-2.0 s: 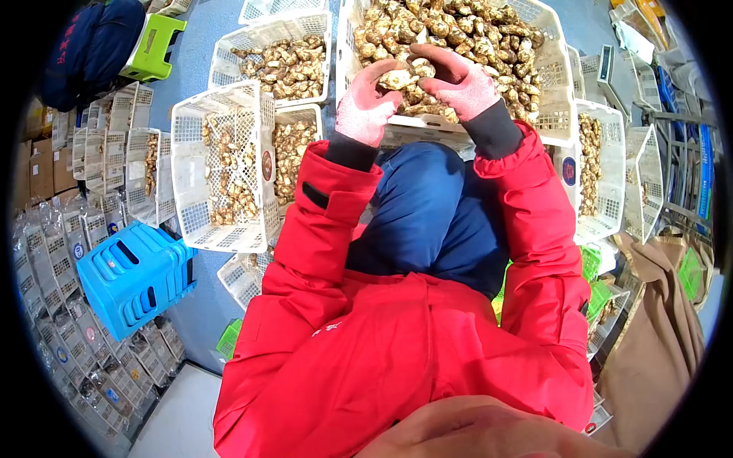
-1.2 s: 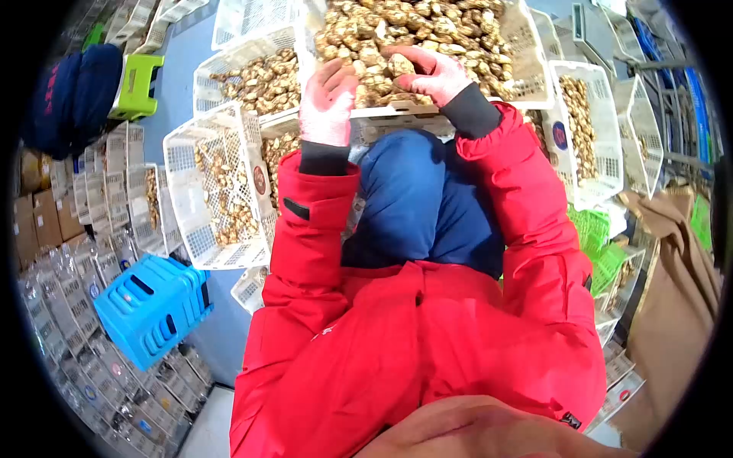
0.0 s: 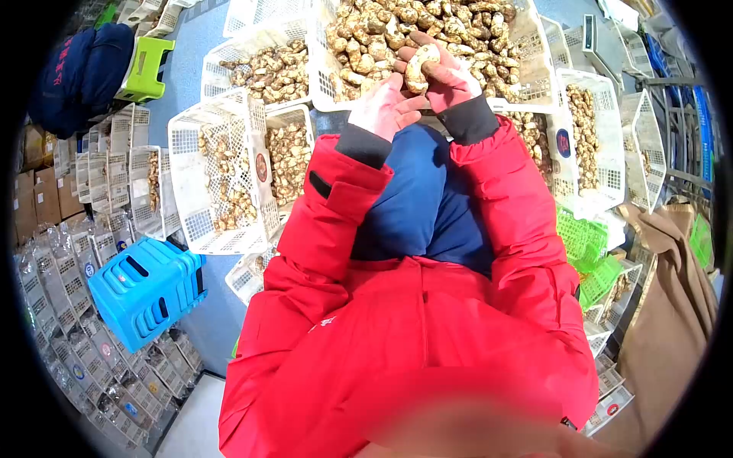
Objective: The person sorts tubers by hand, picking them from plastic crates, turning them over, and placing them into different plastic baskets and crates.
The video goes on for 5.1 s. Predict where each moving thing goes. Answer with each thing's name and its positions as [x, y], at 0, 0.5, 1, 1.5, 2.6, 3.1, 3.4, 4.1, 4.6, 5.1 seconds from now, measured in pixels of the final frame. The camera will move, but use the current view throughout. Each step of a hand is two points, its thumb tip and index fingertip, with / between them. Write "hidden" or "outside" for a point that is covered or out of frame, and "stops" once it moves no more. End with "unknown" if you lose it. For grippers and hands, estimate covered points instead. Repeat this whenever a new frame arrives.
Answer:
pale curved tuber: [420, 66] [419, 56] [568, 205] [548, 312] [523, 350] [539, 340] [568, 271] hidden hidden hidden
nearly empty green basket: [585, 239] [585, 239] [585, 239] [585, 239] [585, 239] [585, 239] [585, 239] [579, 254] [564, 340] [546, 364]
left hand: [389, 83]/[399, 78] [391, 82]/[389, 70] [451, 103]/[447, 91] [547, 147]/[545, 133] [586, 196]/[583, 181] [581, 188]/[578, 177] [561, 161]/[555, 148] [535, 142]/[533, 130] [568, 180]/[571, 169] [581, 235]/[588, 224]
right hand: [435, 64]/[414, 39] [424, 58]/[416, 35] [571, 215]/[573, 191] [545, 315]/[554, 307] [519, 349]/[527, 349] [538, 338]/[541, 339] [563, 268]/[563, 266] [549, 257]/[548, 259] [550, 346]/[554, 344] [524, 369]/[527, 372]

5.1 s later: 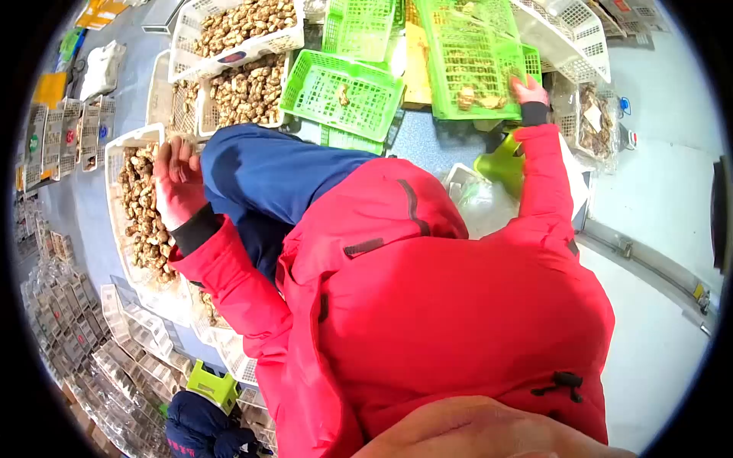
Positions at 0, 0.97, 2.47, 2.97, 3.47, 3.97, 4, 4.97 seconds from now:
pale curved tuber: hidden [341, 86] [374, 99] [357, 60] [350, 57] [356, 71] [358, 73] [370, 91]
nearly empty green basket: [472, 55] [278, 70] [319, 69] [298, 54] [292, 60] [302, 61] [303, 62] [320, 61]
green basket of tubers: [518, 80] [488, 74] [476, 77] [475, 74] [471, 53] stops
stubby pale tuber: hidden hidden hidden hidden [466, 80] [454, 71] [448, 70] [369, 76]
left hand: [162, 170]/[169, 142] [243, 101]/[240, 95] [272, 88]/[269, 79] [274, 85]/[268, 80] [281, 93]/[274, 91] [283, 95]/[277, 92] [283, 95]/[278, 92] [296, 97]/[289, 90]
right hand: [509, 79]/[519, 72] [484, 114]/[490, 105] [508, 72]/[508, 68] [508, 81]/[504, 75] [459, 100]/[457, 86] [465, 68]/[449, 61] [460, 67]/[444, 60] [464, 41]/[468, 29]

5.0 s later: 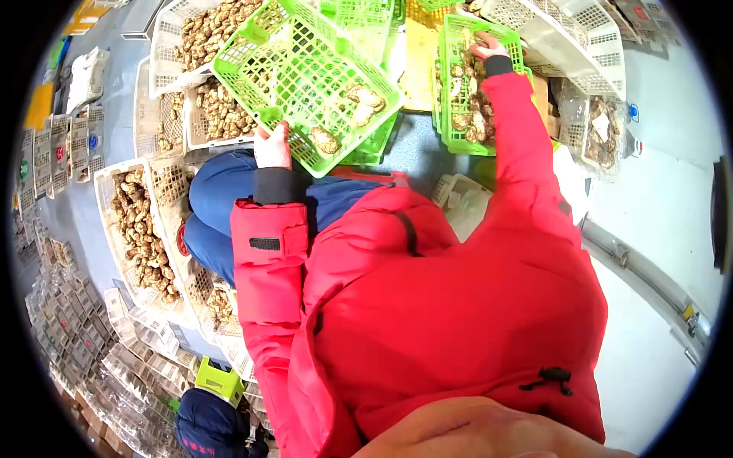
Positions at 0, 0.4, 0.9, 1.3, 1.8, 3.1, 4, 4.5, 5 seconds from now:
pale curved tuber: [365, 112] [363, 112] [360, 109] [365, 112] [382, 134] hidden hidden hidden hidden
nearly empty green basket: [307, 82] [305, 83] [304, 85] [310, 84] [333, 93] [501, 57] hidden hidden hidden
green basket of tubers: [472, 87] [472, 87] [472, 87] [483, 94] [481, 105] [481, 105] hidden hidden hidden
stubby pale tuber: [364, 95] [363, 93] [360, 87] [369, 91] [392, 113] hidden hidden hidden hidden
brown-tipped tuber: [474, 44] [459, 41] [319, 105] [293, 109] [317, 99] hidden hidden hidden hidden
long mottled tuber: hidden hidden hidden hidden hidden hidden [128, 214] [135, 238] [133, 257]
left hand: [283, 123]/[275, 113] [279, 123]/[273, 116] [279, 125]/[274, 118] [281, 126]/[275, 117] [296, 124]/[290, 110] [283, 120]/[289, 111] [161, 315]/[158, 300] [160, 306]/[159, 292] [154, 295]/[154, 281]
right hand: [472, 47]/[476, 32] [470, 42]/[456, 32] [409, 63]/[415, 33] [521, 78]/[519, 71] [450, 79]/[438, 77] [491, 106]/[482, 105] [127, 217]/[126, 209] [132, 238]/[131, 231] [134, 262]/[133, 258]

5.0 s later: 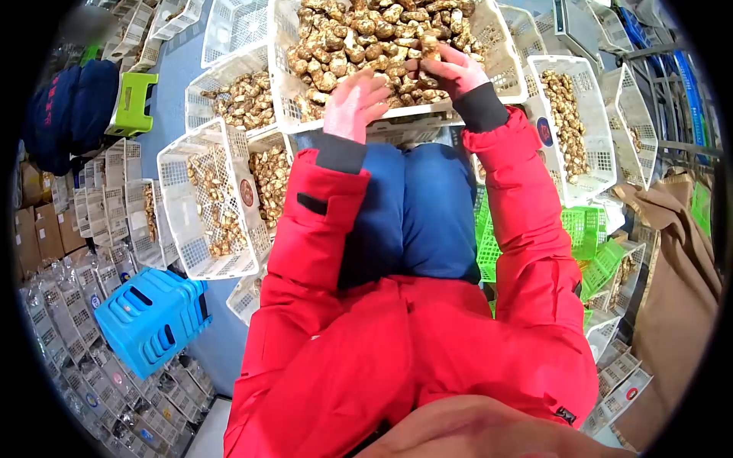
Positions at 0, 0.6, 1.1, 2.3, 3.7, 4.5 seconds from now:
long mottled tuber: [431, 55] [340, 93] [336, 85] [259, 121] hidden hidden
thick mottled tuber: hidden hidden hidden hidden [360, 23] [330, 71]
left hand: [360, 80]/[370, 71] [320, 86]/[331, 77] [325, 99]/[335, 85] [224, 125]/[249, 99] [265, 90]/[283, 78] [348, 80]/[353, 68]
right hand: [430, 60]/[421, 48] [392, 78]/[382, 66] [353, 99]/[353, 69] [442, 53]/[435, 44] [356, 30]/[354, 14] [344, 90]/[335, 57]

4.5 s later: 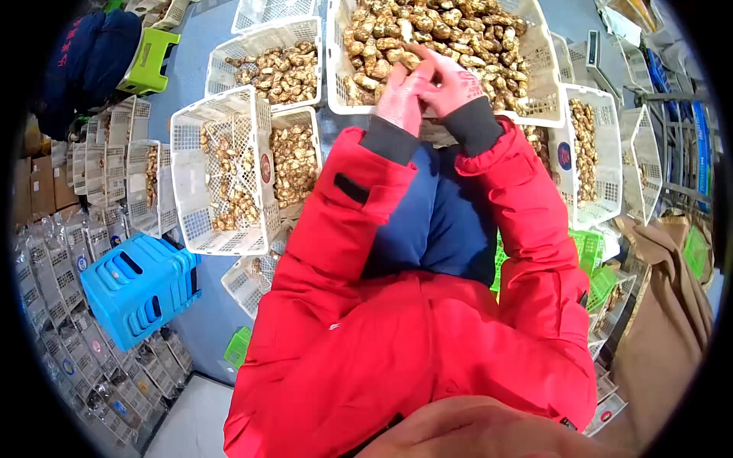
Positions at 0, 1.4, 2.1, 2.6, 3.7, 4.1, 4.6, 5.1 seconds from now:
thick mottled tuber: [409, 61] [335, 76] hidden hidden hidden hidden hidden hidden
white tuber crate with blue sticker: [588, 152] [588, 171] [583, 186] [584, 184] [585, 183] [601, 214] [620, 226] [586, 167]
left hand: [426, 74]/[429, 64] [316, 64]/[326, 55] [267, 70]/[277, 68] [271, 82]/[279, 79] [415, 63]/[403, 50] [546, 134]/[537, 120] [596, 248]/[601, 208] [589, 152]/[595, 111]
right hand: [421, 83]/[418, 49] [576, 182]/[576, 174] [518, 167]/[524, 170] [577, 181]/[565, 171] [570, 222]/[577, 217] [602, 250]/[602, 244] [615, 287]/[615, 280] [620, 197]/[621, 188]

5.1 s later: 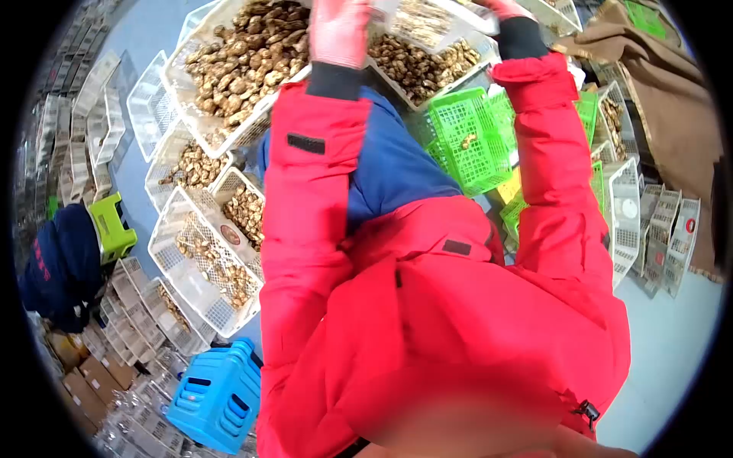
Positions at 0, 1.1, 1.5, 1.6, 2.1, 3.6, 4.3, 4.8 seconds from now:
white tuber crate with blue sticker: [429, 18] [278, 8] stops
slender cream tuber: hidden [461, 49] [443, 70] [434, 68] [437, 76] [471, 75] [434, 87] [215, 202]
left hand: [356, 5]/outside [428, 45]/[427, 50] [434, 60]/[441, 60] [427, 58]/[435, 58] [415, 58]/[435, 56] [404, 62]/[425, 66] [422, 68]/[431, 67] [197, 201]/[202, 187]
right hand: [474, 6]/[472, 0] [474, 51]/[462, 47] [474, 69]/[461, 63] [476, 72]/[468, 61] [448, 90]/[450, 65] [482, 70]/[461, 56] [475, 68]/[467, 57] [449, 92]/[441, 89]

